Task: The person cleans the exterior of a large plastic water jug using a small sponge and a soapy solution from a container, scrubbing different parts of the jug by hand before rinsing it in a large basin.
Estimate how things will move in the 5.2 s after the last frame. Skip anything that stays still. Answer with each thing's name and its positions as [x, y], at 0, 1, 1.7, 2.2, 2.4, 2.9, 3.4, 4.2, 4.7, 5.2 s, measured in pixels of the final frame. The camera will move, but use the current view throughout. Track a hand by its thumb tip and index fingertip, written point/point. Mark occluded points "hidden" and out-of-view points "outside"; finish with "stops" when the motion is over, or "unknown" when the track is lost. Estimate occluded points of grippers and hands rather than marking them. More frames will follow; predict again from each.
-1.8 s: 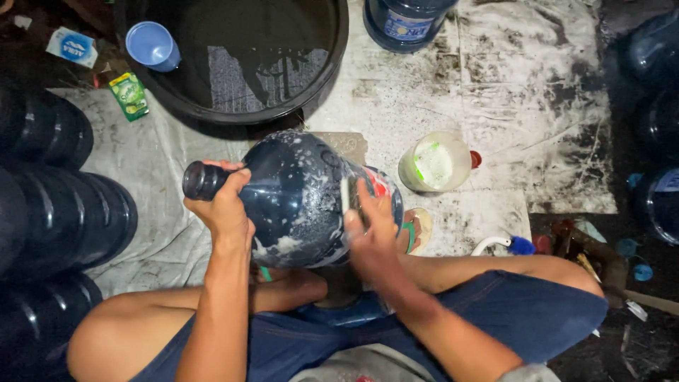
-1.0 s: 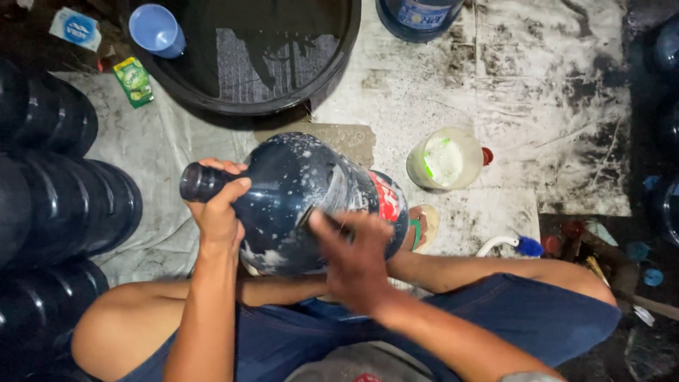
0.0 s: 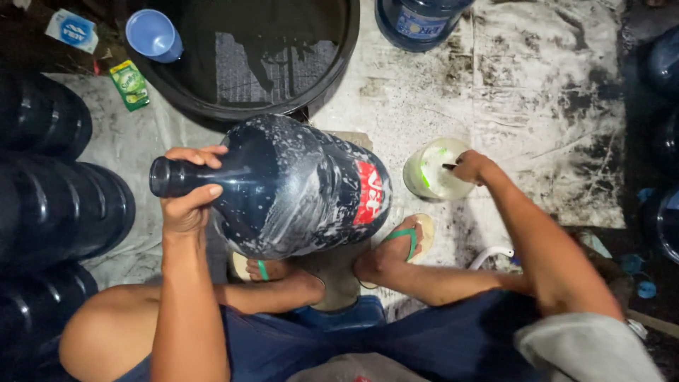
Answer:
large blue water jug with red label: [293, 187] [291, 189] [297, 220] [297, 231] [299, 233] [288, 224] [306, 224] [304, 228] [295, 231] [290, 229]
small dark scrubbing sponge: [451, 166] [330, 155] [325, 183] [302, 184] [312, 151] [346, 210] [331, 229] [337, 257] [357, 205] [372, 194]
left hand: [227, 191]/[198, 165] [262, 159]/[225, 156] [270, 185]/[237, 180] [279, 205]/[249, 191] [266, 214]/[236, 201] [239, 200]/[210, 189] [258, 193]/[231, 178] [261, 199]/[234, 181] [257, 206]/[231, 187] [211, 213]/[184, 191]
right hand: [451, 171]/[455, 162] [332, 188]/[306, 157] [337, 212]/[307, 181] [318, 194]/[292, 173] [324, 170]/[302, 153] [341, 231]/[342, 208] [340, 240]/[334, 222] [340, 260]/[332, 243] [355, 227]/[348, 213] [376, 207]/[373, 188]

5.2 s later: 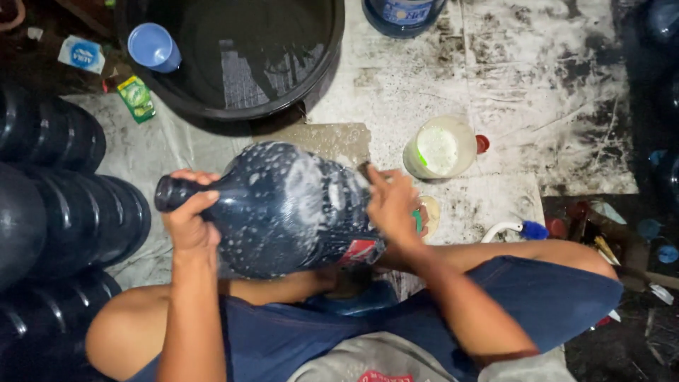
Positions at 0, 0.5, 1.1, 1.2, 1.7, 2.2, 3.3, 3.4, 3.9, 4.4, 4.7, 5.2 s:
large blue water jug with red label: [293, 210] [288, 175] [330, 143] [335, 140] [335, 131] [333, 166] [337, 201] [340, 187] [341, 201] [331, 192] [320, 178] [310, 168]
small dark scrubbing sponge: [370, 174] [441, 137] [410, 87] [376, 87] [288, 136] [367, 112] [328, 135] [305, 213] [326, 124] [313, 99] [337, 87] [299, 158]
left hand: [218, 199]/[191, 180] [131, 229]/[124, 207] [220, 196]/[217, 171] [240, 190]/[238, 169] [237, 186]/[235, 175] [294, 176]/[291, 141] [393, 268]/[377, 247] [394, 267]/[374, 254] [393, 259]/[391, 233] [370, 246]/[366, 219] [346, 246]/[335, 218] [341, 243]/[328, 221]
right hand: [375, 186]/[371, 168] [444, 137]/[438, 123] [415, 112]/[415, 67] [382, 118]/[372, 67] [302, 162]/[274, 123] [384, 143]/[354, 116] [343, 158]/[330, 150] [308, 199]/[327, 210] [339, 168]/[321, 143] [335, 127]/[306, 102] [368, 121]/[317, 89] [318, 159]/[313, 171]

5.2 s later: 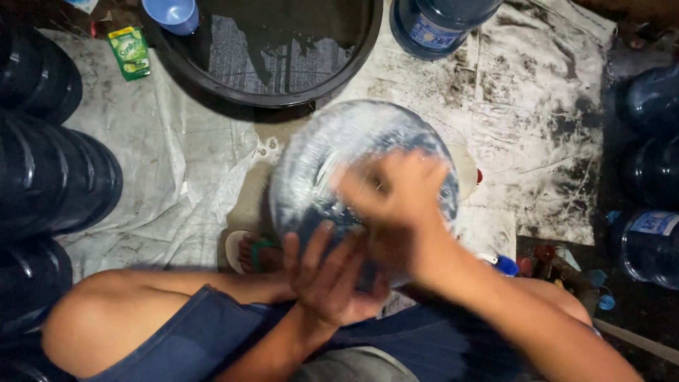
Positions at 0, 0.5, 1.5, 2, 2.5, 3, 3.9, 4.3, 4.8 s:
large blue water jug with red label: [361, 189] [346, 190] [351, 196] [331, 186] [337, 187] [335, 187] [342, 143] [373, 143] [367, 150]
small dark scrubbing sponge: [356, 178] [409, 129] [331, 128] [343, 147] [383, 208] [433, 164] [385, 215] [458, 163] [415, 226]
left hand: [384, 274]/[369, 248] [357, 266]/[349, 238] [371, 279]/[362, 256] [349, 262]/[336, 246] [340, 266]/[330, 247] [317, 255]/[315, 252] [346, 204]/[334, 208] [384, 217]/[387, 202] [386, 231]/[382, 212]
right hand: [374, 182]/[371, 196] [395, 148]/[399, 163] [333, 154]/[344, 154] [368, 175]/[337, 145] [385, 237]/[370, 205] [429, 192]/[427, 184] [405, 217]/[416, 191] [444, 183]/[448, 163] [426, 234]/[405, 208]

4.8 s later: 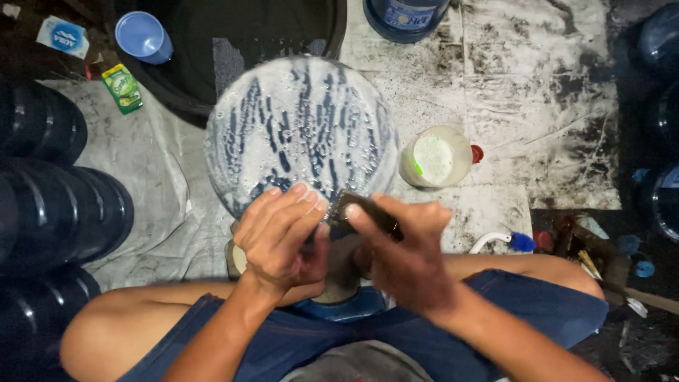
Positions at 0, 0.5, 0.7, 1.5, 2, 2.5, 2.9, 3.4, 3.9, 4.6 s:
large blue water jug with red label: [300, 146] [321, 164] [315, 162] [316, 163] [314, 151] [315, 155] [299, 147] [310, 168] [310, 157] [306, 143]
small dark scrubbing sponge: [363, 214] [410, 147] [390, 154] [408, 151] [360, 208] [399, 188] [403, 157] [370, 224] [391, 187] [381, 220]
left hand: [330, 223]/[328, 204] [360, 256]/[351, 232] [348, 259]/[319, 188] [355, 257]/[340, 194] [354, 237]/[325, 166] [360, 252]/[342, 188] [312, 204]/[329, 169] [333, 265]/[329, 172] [348, 249]/[336, 167] [326, 231]/[330, 155]
right hand: [378, 220]/[347, 198] [413, 170]/[394, 147] [401, 177]/[385, 157] [390, 196]/[401, 152] [382, 225]/[372, 201] [392, 214]/[395, 195] [411, 191]/[391, 170] [357, 246]/[376, 217] [395, 205]/[399, 213] [337, 180]/[354, 152]

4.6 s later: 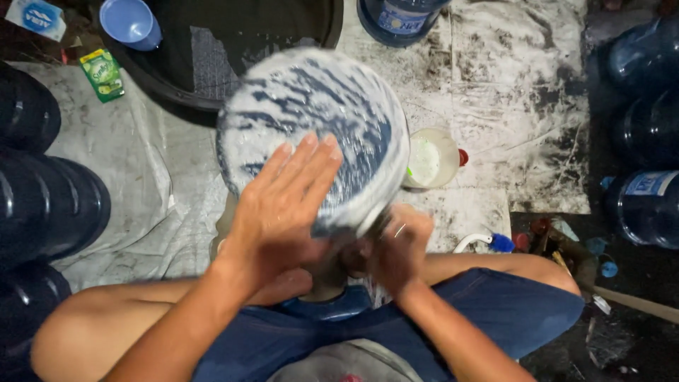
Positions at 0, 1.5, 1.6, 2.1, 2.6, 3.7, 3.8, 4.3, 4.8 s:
large blue water jug with red label: [313, 142] [289, 144] [282, 140] [292, 132] [289, 143] [317, 174] [322, 181] [276, 161] [282, 139]
small dark scrubbing sponge: [379, 223] [366, 200] [352, 214] [399, 162] [345, 226] [423, 173] [423, 141] [374, 146] [365, 191]
left hand: [329, 231]/[338, 155] [312, 252]/[343, 162] [309, 247]/[337, 155] [312, 233]/[350, 150] [313, 241]/[348, 149] [296, 268]/[364, 211] [290, 282]/[365, 227] [306, 286]/[283, 172] [288, 225]/[297, 138]
right hand: [336, 182]/[354, 154] [346, 233]/[372, 187] [367, 219]/[360, 204] [385, 187]/[405, 165] [360, 239]/[352, 214] [418, 196]/[423, 174] [424, 154]/[433, 124] [375, 181]/[379, 149] [359, 210]/[355, 193]

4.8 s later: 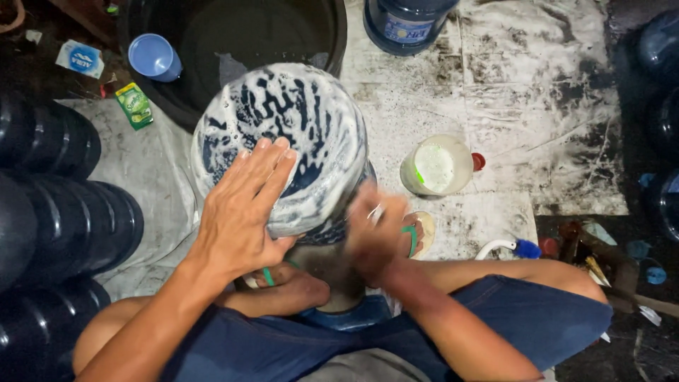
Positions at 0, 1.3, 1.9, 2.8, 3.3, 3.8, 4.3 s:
large blue water jug with red label: [282, 155] [283, 177] [313, 192] [309, 166] [299, 178] [289, 187] [292, 189]
small dark scrubbing sponge: [363, 199] [369, 209] [359, 189] [405, 150] [394, 156] [371, 182] [372, 239]
left hand: [292, 235]/[294, 153] [299, 264]/[305, 202] [315, 307]/[325, 240] [293, 256]/[314, 204] [267, 264]/[301, 220] [311, 268]/[317, 218] [244, 269]/[293, 242]
right hand: [358, 218]/[353, 202] [374, 223]/[382, 198] [381, 212]/[357, 192] [402, 179]/[417, 150] [394, 180]/[400, 148] [383, 197]/[379, 171] [371, 260]/[371, 235]

